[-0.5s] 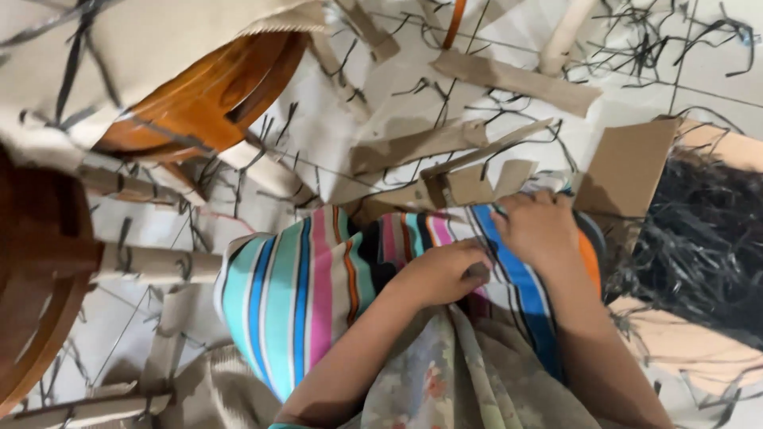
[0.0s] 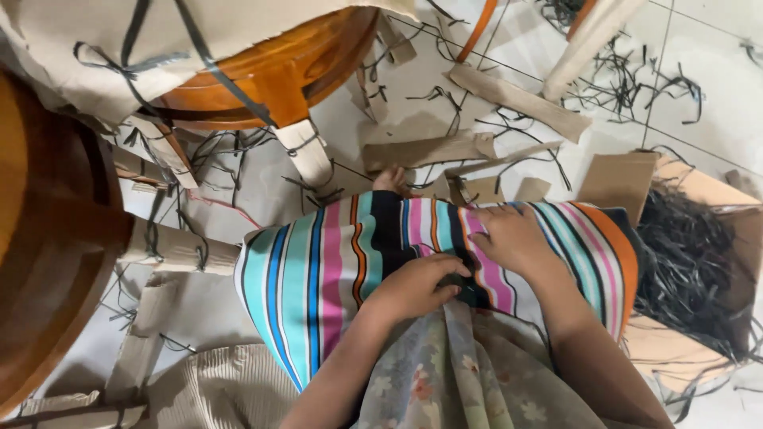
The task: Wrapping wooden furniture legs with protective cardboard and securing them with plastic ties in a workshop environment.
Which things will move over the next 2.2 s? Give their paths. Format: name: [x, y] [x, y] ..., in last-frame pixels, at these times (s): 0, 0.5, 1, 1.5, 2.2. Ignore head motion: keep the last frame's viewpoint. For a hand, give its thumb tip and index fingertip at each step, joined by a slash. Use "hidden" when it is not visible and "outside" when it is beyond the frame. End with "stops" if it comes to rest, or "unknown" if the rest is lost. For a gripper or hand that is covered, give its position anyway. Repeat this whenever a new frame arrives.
narrow cardboard strip: [505, 158] [505, 158] [498, 166] [520, 133] [525, 133]
left hand: [458, 288]/[467, 276] [399, 260]/[414, 246] [412, 246]/[415, 223] [415, 243]/[414, 238] [413, 239]/[415, 230]
right hand: [478, 236]/[475, 215] [450, 194]/[448, 184] [441, 185]/[428, 168] [430, 197]/[419, 178] [503, 152]/[516, 131]

